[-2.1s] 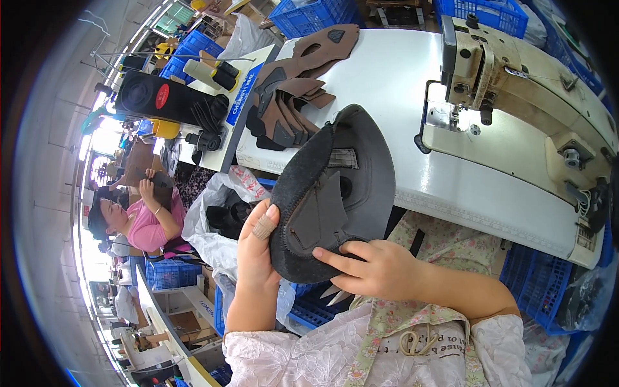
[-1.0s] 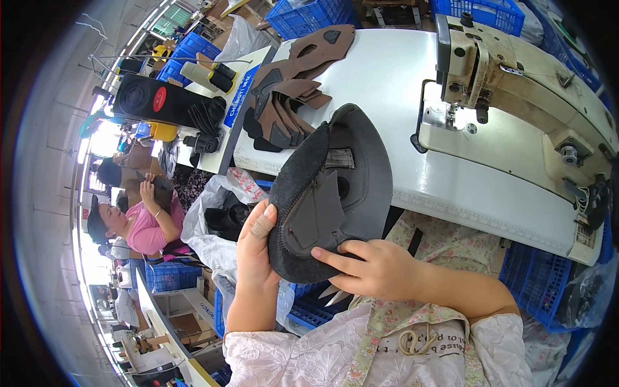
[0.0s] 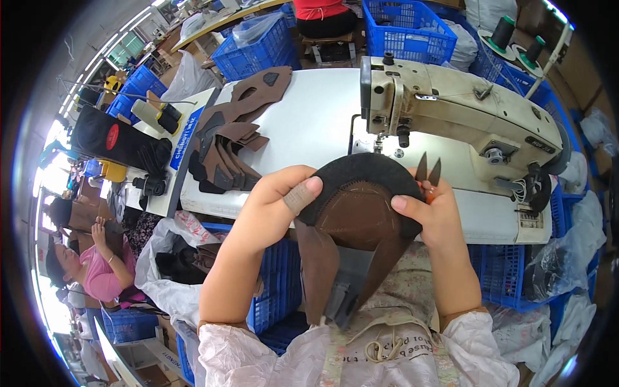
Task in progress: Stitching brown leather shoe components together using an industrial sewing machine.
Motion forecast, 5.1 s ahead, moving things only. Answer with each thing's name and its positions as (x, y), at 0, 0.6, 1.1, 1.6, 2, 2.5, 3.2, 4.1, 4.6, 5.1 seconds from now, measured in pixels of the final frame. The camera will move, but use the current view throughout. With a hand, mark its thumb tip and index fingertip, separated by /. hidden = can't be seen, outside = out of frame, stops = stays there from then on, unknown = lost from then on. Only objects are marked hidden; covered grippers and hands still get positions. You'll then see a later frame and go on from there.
brown shoe upper with black toe edging: (358, 218) (356, 226) (353, 227) (353, 227) (352, 227) (351, 228) (349, 227) (348, 227) (349, 227) (339, 255)
orange-handled thread snips: (427, 182) (419, 185) (416, 185) (416, 185) (416, 185) (415, 187) (413, 187) (411, 188) (412, 187) (393, 310)
left hand: (321, 185)/(329, 187) (315, 189)/(328, 193) (314, 192)/(329, 194) (313, 192)/(327, 195) (314, 192)/(326, 192) (314, 191)/(329, 197) (311, 192)/(326, 198) (310, 192)/(327, 196) (315, 191)/(327, 195) (311, 255)/(309, 241)
right hand: (391, 201)/(391, 173) (388, 203)/(389, 177) (384, 204)/(388, 176) (383, 205)/(387, 177) (384, 205)/(388, 178) (382, 207)/(387, 178) (382, 208)/(384, 180) (380, 208)/(383, 180) (381, 206)/(382, 180) (371, 283)/(359, 280)

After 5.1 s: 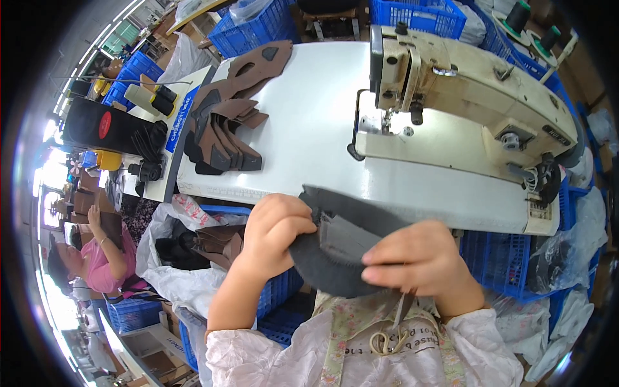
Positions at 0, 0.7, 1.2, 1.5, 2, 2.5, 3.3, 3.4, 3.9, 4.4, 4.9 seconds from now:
brown shoe upper with black toe edging: (346, 242) (340, 254) (340, 253) (340, 253) (340, 251) (341, 253) (364, 237) (368, 233) (366, 233) (365, 233) (363, 237)
orange-handled thread snips: (404, 305) (337, 343) (334, 342) (335, 342) (335, 341) (336, 342) (440, 195) (443, 193) (435, 191) stops
left hand: (315, 241)/(312, 226) (297, 261)/(297, 252) (296, 259)/(295, 251) (295, 259)/(294, 250) (296, 257)/(295, 248) (297, 257)/(297, 248) (338, 218)/(334, 212) (347, 204)/(341, 209) (336, 192)/(335, 207) (330, 194)/(334, 205) (333, 197)/(340, 202)
right hand: (381, 273)/(368, 272) (337, 322)/(325, 318) (335, 321)/(324, 317) (333, 322)/(323, 316) (335, 322)/(322, 315) (338, 324)/(324, 316) (412, 211)/(408, 192) (416, 207)/(414, 192) (412, 204)/(407, 190) (408, 208)/(407, 194) (407, 210)/(400, 192)

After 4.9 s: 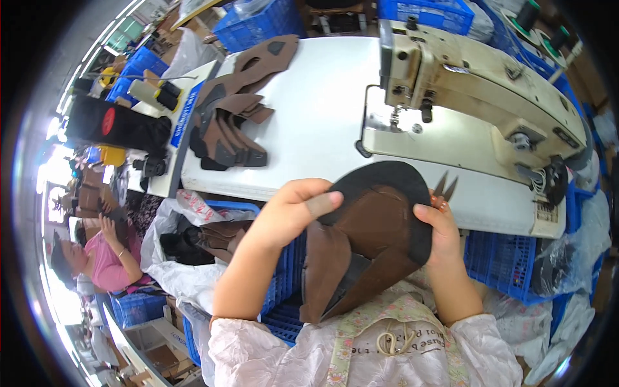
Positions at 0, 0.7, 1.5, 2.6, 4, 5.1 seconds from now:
brown shoe upper with black toe edging: (368, 237) (376, 249) (368, 264) (389, 255) (375, 255) (376, 256)
orange-handled thread snips: (442, 193) (457, 200) (453, 214) (462, 196) (450, 196) (454, 197)
left hand: (338, 196)/(345, 202) (364, 222)/(358, 215) (338, 256)/(329, 237) (253, 246)/(238, 241) (249, 252)/(245, 246) (224, 265)/(222, 253)
right hand: (413, 210)/(406, 192) (428, 218)/(428, 191) (425, 236)/(425, 200) (440, 230)/(435, 205) (427, 232)/(432, 224) (432, 241)/(436, 229)

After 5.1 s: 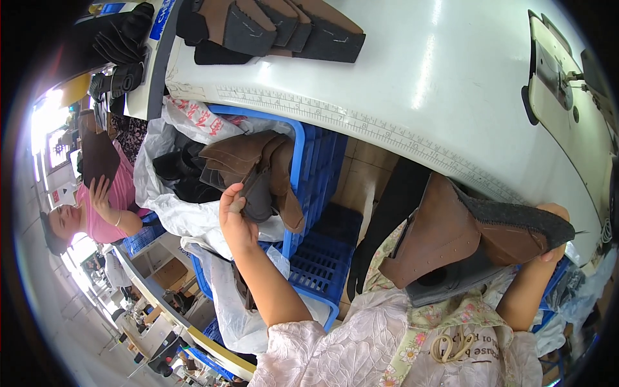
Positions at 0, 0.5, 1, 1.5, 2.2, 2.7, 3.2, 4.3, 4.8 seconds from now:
brown shoe upper with black toe edging: (468, 239) (469, 239) (468, 236) (472, 244) (461, 337) (433, 123) (458, 83) hidden outside
orange-handled thread snips: (578, 233) (579, 232) (577, 229) (563, 253) (556, 289) (515, 196) hidden hidden outside
brown shoe upper with grey lining: (271, 196) (272, 197) (273, 195) (259, 202) hidden hidden hidden hidden hidden
left hand: (241, 201)/(238, 184) (250, 199)/(250, 184) (269, 213)/(263, 182) (305, 197)/(296, 166) (443, 353)/(431, 313) (406, 59)/(392, 68) (450, 37)/(440, 60) unknown
right hand: (538, 264)/(545, 249) (537, 260)/(545, 246) (542, 258)/(538, 208) (528, 274)/(537, 223) (544, 298)/(539, 278) (513, 198)/(506, 206) (481, 351)/(476, 347) unknown

